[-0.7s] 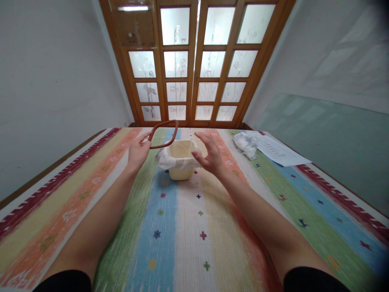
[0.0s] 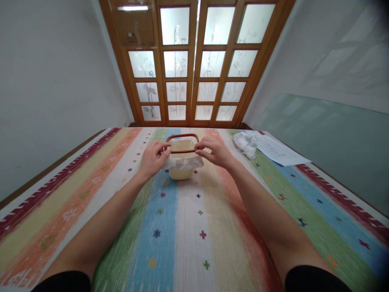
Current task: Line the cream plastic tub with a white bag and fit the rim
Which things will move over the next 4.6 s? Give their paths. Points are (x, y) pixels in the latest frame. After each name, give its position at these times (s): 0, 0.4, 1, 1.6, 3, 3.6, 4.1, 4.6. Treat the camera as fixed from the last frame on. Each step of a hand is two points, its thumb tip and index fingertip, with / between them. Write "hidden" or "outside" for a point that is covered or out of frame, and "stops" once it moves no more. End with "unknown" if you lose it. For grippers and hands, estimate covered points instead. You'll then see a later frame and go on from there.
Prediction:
left hand: (170, 150)/(171, 147) (172, 154)/(171, 147) (170, 155)/(170, 151) (173, 159)/(170, 155) (176, 158)/(175, 158) (172, 151)/(174, 152) (172, 149)/(175, 140) (174, 158)/(165, 134)
right hand: (195, 152)/(195, 151) (197, 155)/(197, 155) (195, 157)/(195, 157) (193, 160)/(195, 160) (193, 156)/(193, 158) (190, 147)/(190, 148) (179, 153)/(176, 141) (188, 149)/(190, 131)

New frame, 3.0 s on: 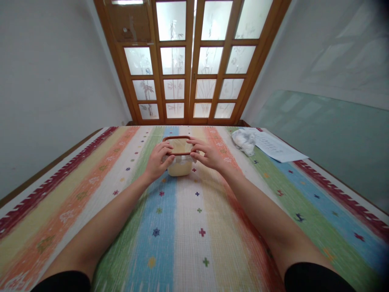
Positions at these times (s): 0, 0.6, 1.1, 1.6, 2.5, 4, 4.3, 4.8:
cream plastic tub: (179, 160) (179, 160) (179, 161) (178, 159) (179, 151) (181, 153) (182, 153) (186, 153)
brown plastic rim: (178, 145) (179, 146) (178, 148) (178, 146) (179, 138) (181, 141) (182, 141) (186, 140)
white plastic bag: (179, 158) (179, 159) (179, 160) (178, 158) (179, 149) (181, 153) (182, 152) (186, 151)
left hand: (174, 156)/(173, 156) (170, 150)/(172, 151) (170, 147)/(173, 138) (173, 157)/(163, 132) (173, 155)/(162, 138) (170, 156)/(160, 144) (176, 160)/(167, 144) (179, 162)/(176, 149)
right hand: (191, 154)/(192, 156) (188, 145)/(188, 145) (177, 151)/(174, 139) (186, 146)/(188, 129) (192, 144)/(195, 134) (201, 141)/(194, 141) (190, 150)/(196, 134) (203, 142)/(198, 137)

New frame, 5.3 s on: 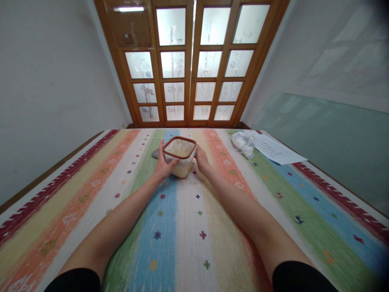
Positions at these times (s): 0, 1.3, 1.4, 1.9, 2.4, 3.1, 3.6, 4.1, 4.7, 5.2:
cream plastic tub: (181, 160) (185, 159) (185, 159) (179, 160) (179, 158) (186, 155) (209, 140) (221, 135) stops
brown plastic rim: (180, 148) (185, 146) (185, 146) (178, 148) (179, 146) (187, 142) (211, 129) (223, 125) stops
white plastic bag: (181, 161) (185, 158) (185, 158) (179, 160) (179, 158) (184, 154) (208, 138) (221, 132) (224, 133) (224, 133)
gray cloth: (156, 154) (156, 154) (156, 154) (156, 154) (156, 154) (156, 154) (164, 153) (181, 156) (193, 160) hidden
right hand: (197, 144)/(191, 146) (187, 157)/(197, 137) (188, 158)/(198, 137) (183, 161)/(193, 139) (182, 162)/(183, 149) (187, 154)/(186, 146) (215, 137)/(211, 134) (231, 129)/(227, 124) (193, 169)/(189, 166) unknown

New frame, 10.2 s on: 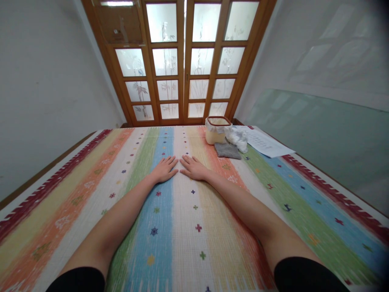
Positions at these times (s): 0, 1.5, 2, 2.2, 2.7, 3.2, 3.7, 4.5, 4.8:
cream plastic tub: (217, 131) (217, 131) (217, 131) (217, 131) (217, 131) (217, 131) (215, 131) (179, 142) (166, 146)
brown plastic rim: (219, 121) (219, 121) (219, 121) (219, 121) (219, 121) (219, 121) (218, 122) (180, 130) (166, 134)
white plastic bag: (218, 128) (218, 128) (218, 128) (218, 128) (218, 128) (218, 128) (213, 128) (178, 139) (164, 145)
gray cloth: (227, 151) (227, 151) (227, 151) (227, 151) (227, 151) (192, 156) (166, 154) (122, 153) (124, 152)

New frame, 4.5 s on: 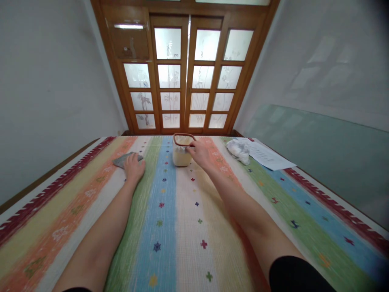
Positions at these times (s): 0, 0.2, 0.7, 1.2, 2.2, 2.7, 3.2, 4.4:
cream plastic tub: (182, 152) (170, 156) (170, 161) (170, 163) (172, 165) (173, 165) (174, 168) (174, 168)
brown plastic rim: (184, 140) (170, 144) (170, 149) (170, 148) (172, 149) (178, 134) (191, 138) (176, 133)
white plastic bag: (182, 149) (168, 154) (168, 161) (169, 161) (169, 161) (169, 161) (165, 155) (171, 151)
left hand: (144, 161)/(138, 154) (165, 162)/(157, 149) (171, 168)/(167, 157) (171, 171)/(167, 159) unknown
right hand: (188, 148)/(189, 147) (172, 152)/(174, 152) (169, 157)/(174, 159) (170, 152)/(175, 157) (174, 156)/(173, 157) (180, 142)/(179, 144) (190, 139)/(190, 143) (174, 148)/(178, 150)

